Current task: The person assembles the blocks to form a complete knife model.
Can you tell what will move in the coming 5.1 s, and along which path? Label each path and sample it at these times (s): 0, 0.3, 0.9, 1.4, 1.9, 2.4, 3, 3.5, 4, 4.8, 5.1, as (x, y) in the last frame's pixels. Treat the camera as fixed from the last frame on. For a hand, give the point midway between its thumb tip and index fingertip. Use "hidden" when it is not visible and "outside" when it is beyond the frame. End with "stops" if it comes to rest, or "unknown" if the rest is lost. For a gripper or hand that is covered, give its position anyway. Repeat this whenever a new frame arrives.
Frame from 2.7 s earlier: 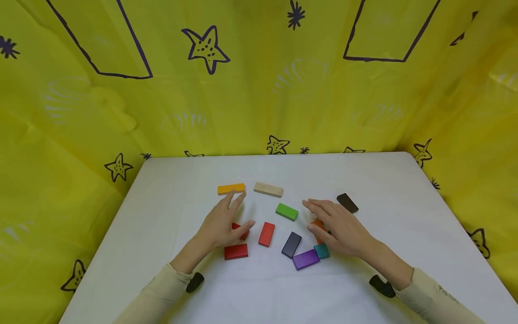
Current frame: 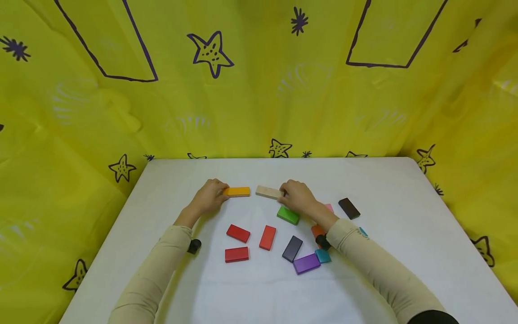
right hand: (284, 197) (284, 197) (284, 197) (286, 199) (284, 194) (280, 194) (279, 193) (280, 191) (292, 190) (318, 198) (328, 205)

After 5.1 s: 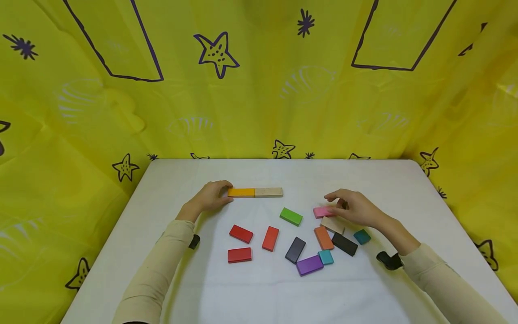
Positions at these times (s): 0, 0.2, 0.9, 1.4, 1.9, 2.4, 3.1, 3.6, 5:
pink block: (324, 212) (324, 212) (325, 212) (325, 212) (322, 207) (313, 199) (301, 192) (295, 192) (291, 191)
right hand: (332, 207) (335, 210) (336, 213) (336, 213) (334, 209) (325, 201) (311, 195) (305, 192) (301, 191)

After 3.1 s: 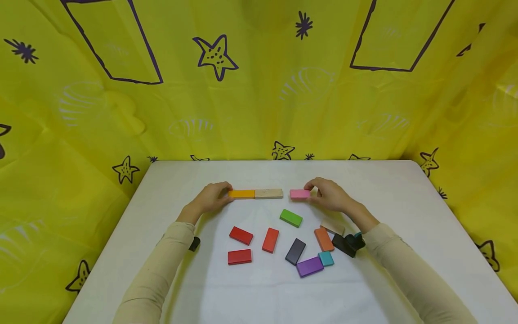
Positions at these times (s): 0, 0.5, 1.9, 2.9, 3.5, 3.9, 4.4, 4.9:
right hand: (311, 196) (305, 194) (301, 192) (303, 217) (301, 223) stops

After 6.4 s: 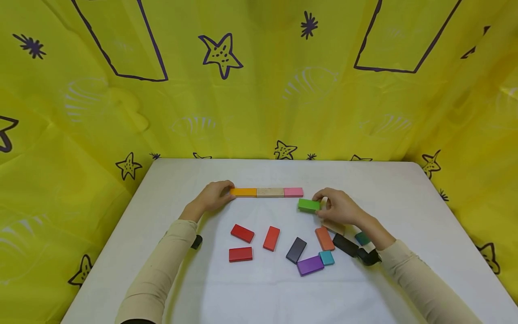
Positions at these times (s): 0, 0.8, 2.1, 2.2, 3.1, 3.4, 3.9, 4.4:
green block: (309, 206) (317, 197) (313, 192) stops
right hand: (319, 208) (327, 199) (324, 193) (324, 193) (322, 193) (324, 191) (330, 195) (338, 203)

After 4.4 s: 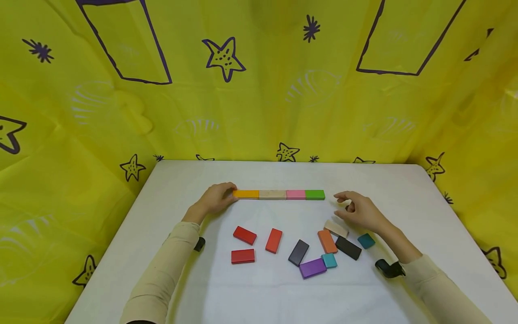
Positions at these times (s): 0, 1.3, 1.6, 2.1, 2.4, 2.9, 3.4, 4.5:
right hand: (340, 206) (361, 217) (363, 218) (364, 219) (364, 219) (365, 219) (364, 219) (359, 208)

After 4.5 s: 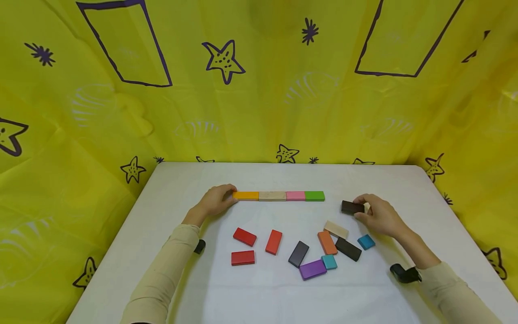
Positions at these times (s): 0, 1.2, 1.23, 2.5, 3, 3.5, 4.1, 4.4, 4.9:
dark brown block: (352, 208) (340, 196) (340, 196) (334, 196) stops
right hand: (359, 209) (347, 197) (347, 197) (341, 196) (340, 196) (339, 195) (343, 201) (343, 209) (345, 221)

